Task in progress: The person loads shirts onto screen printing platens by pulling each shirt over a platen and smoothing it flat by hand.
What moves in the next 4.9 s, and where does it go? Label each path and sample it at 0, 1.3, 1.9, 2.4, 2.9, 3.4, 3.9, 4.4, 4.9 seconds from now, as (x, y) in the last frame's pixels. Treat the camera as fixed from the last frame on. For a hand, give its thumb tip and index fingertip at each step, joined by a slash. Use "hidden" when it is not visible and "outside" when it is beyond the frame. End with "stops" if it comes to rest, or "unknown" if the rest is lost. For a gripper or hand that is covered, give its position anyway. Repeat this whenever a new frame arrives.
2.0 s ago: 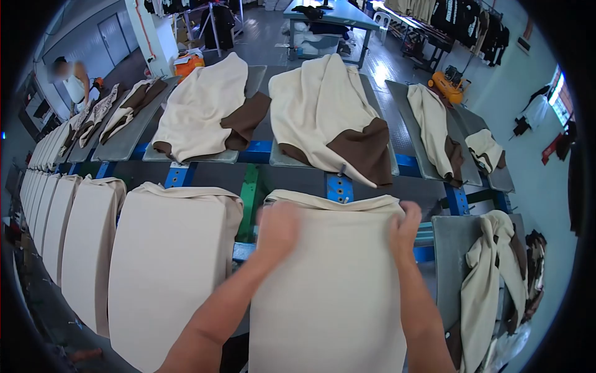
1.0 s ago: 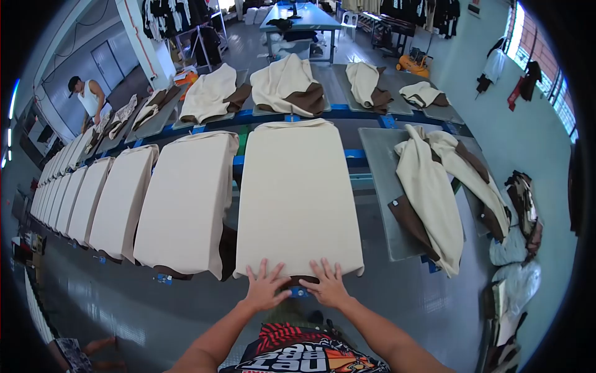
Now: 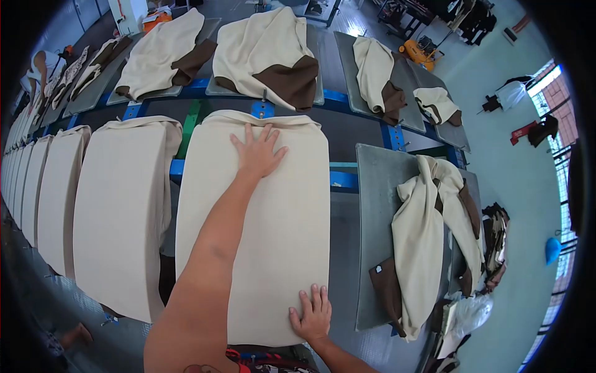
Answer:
cream sweatshirt with brown trim: (261, 224) (251, 220) (248, 225) (240, 226) stops
cream sweatshirt with brown trim: (416, 247) (416, 247) (408, 252) (419, 288) outside outside outside outside outside
left hand: (285, 149)/(275, 130) (325, 212)/(315, 184) (324, 310)/(308, 293) (370, 329)/(375, 320) (386, 368)/(380, 352) outside outside outside unknown
right hand: (293, 309)/(303, 293) (296, 310)/(304, 293) (379, 314)/(398, 294) (439, 370)/(435, 366) unknown

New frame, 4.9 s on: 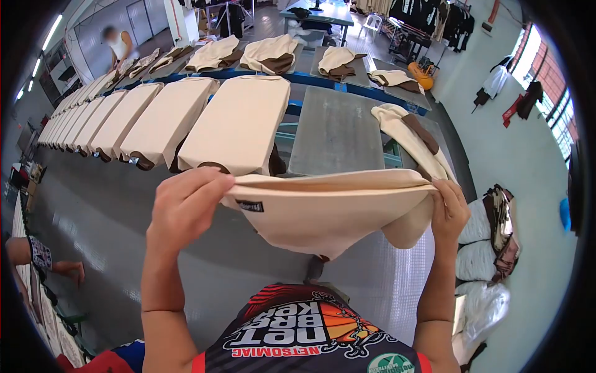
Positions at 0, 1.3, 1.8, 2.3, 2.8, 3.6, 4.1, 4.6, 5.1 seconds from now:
cream sweatshirt with brown trim: (326, 213) (173, 186) (299, 251) (387, 244) (422, 241) (421, 250) (420, 249) (424, 257) (421, 252)
left hand: (220, 188)/(227, 176) (35, 263)/(31, 253) (227, 259)/(228, 258) (378, 196)/(380, 178) (375, 200)/(379, 184) (370, 196)/(375, 181) (374, 184)/(372, 183) (371, 178)/(369, 175) (369, 195)/(367, 194)
right hand: (435, 191)/(434, 177) (296, 109)/(298, 101) (349, 243)/(349, 237) (386, 271)/(387, 270) (413, 267)/(413, 270) (424, 270)/(424, 273) (420, 271)/(421, 275) (420, 277)/(421, 281) (423, 270)/(423, 273)

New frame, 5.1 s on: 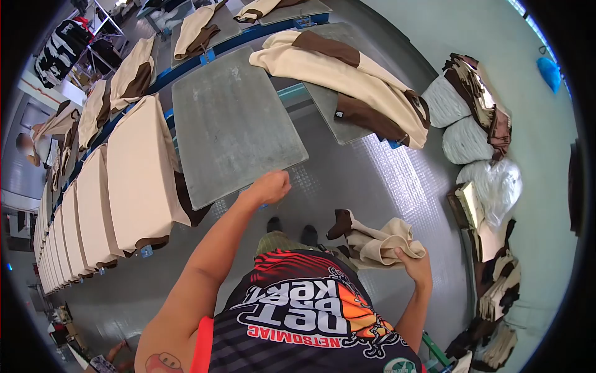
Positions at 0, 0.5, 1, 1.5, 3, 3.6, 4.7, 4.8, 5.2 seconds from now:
cream sweatshirt with brown trim: (380, 242) (374, 240) (370, 237) (367, 229) (273, 214) (271, 235) (224, 134) (224, 126) (229, 115)
left hand: (286, 185)/(284, 183) (224, 144)/(220, 134) (223, 149)/(216, 144) (215, 142)/(215, 142) (192, 247)/(190, 241) (195, 263)/(192, 260) (153, 113)/(155, 115) (154, 94)/(156, 93) (174, 79)/(175, 79)
right hand: (396, 249)/(400, 248) (395, 253)/(400, 251) (390, 245)/(397, 244) (388, 241)/(394, 240) (389, 206)/(388, 192) (360, 206)/(361, 200) (273, 55)/(275, 61) (268, 42)/(267, 44) (261, 41)/(258, 42)

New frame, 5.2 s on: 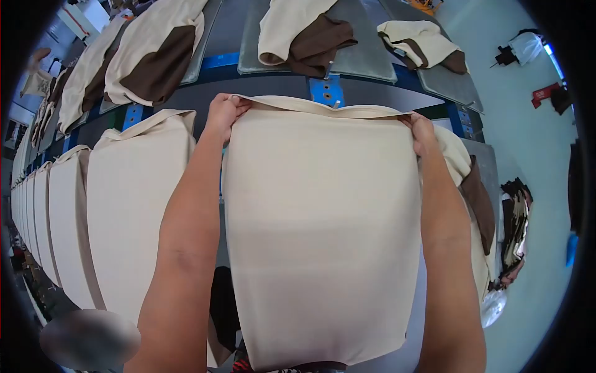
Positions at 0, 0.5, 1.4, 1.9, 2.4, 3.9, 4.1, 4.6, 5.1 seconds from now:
cream sweatshirt with brown trim: (321, 228) (327, 256) (344, 299) (344, 299) (337, 297) (326, 234) (327, 229) (322, 233) (322, 233)
cream sweatshirt with brown trim: (468, 200) (468, 200) (459, 223) (473, 222) (473, 252) stops
left hand: (238, 96)/(241, 97) (216, 185)/(218, 177) outside outside (248, 355)/(252, 352) (226, 146)/(242, 153) (227, 129)/(223, 132) (216, 159)/(218, 164) outside
right hand: (410, 112)/(402, 108) (436, 207)/(430, 196) (472, 266)/(466, 258) (518, 293)/(519, 282) (398, 342)/(394, 338) (411, 161)/(402, 167) (422, 149)/(422, 155) (432, 173)/(435, 161) (404, 342)/(400, 337)

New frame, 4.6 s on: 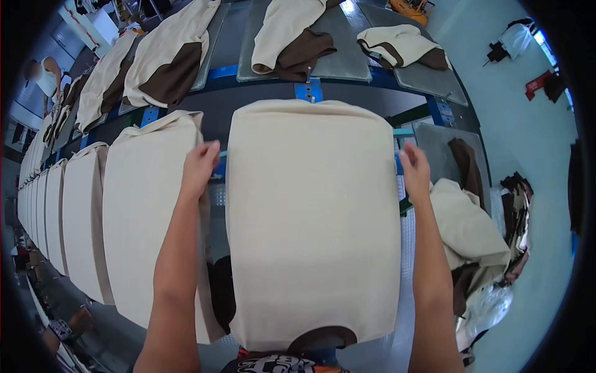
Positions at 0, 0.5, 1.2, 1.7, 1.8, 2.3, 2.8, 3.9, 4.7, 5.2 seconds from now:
cream sweatshirt with brown trim: (314, 219) (314, 219) (312, 229) (314, 232) (313, 230) (312, 226) (308, 227) (315, 231) (314, 217) (319, 221)
left hand: (218, 145)/(219, 151) (247, 352)/(246, 353) (236, 353)/(236, 355) (238, 357)/(236, 359) (238, 355)/(237, 357) (238, 346)/(237, 347) (234, 351)/(226, 341) (232, 355)/(221, 347) (225, 237)/(217, 226) (241, 113)/(244, 119)
right hand: (403, 153)/(407, 144) (397, 327)/(393, 323) (404, 330)/(404, 333) (399, 334)/(401, 336) (397, 333)/(399, 335) (390, 329)/(391, 328) (395, 329)/(402, 316) (393, 334)/(406, 319) (398, 208)/(402, 199) (379, 111)/(377, 118)

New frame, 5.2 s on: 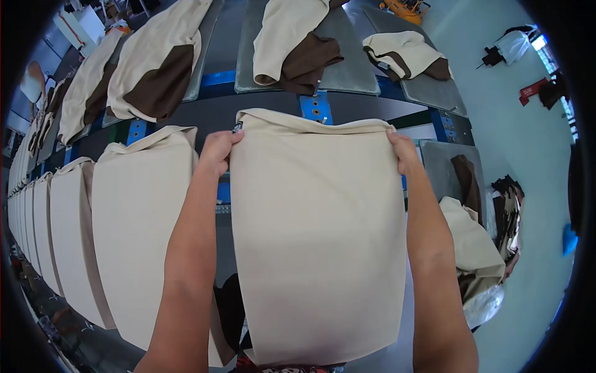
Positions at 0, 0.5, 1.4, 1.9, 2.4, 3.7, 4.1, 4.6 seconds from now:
cream sweatshirt with brown trim: (319, 233) (320, 231) (336, 297) (344, 308) (343, 264) (344, 310) (350, 329) (337, 309)
left hand: (242, 130)/(244, 137) (272, 136)/(267, 116) (314, 357)/(313, 341) (350, 357)/(349, 341) (362, 187)/(337, 159) (336, 370)/(339, 359) outside/(341, 372) (324, 364)/(330, 356)
right hand: (388, 129)/(385, 135) (376, 133)/(381, 120) (353, 341)/(361, 323) (378, 335)/(383, 323) (375, 323)/(385, 307) (368, 339)/(372, 329) (341, 369)/(343, 364) (340, 359)/(340, 355)

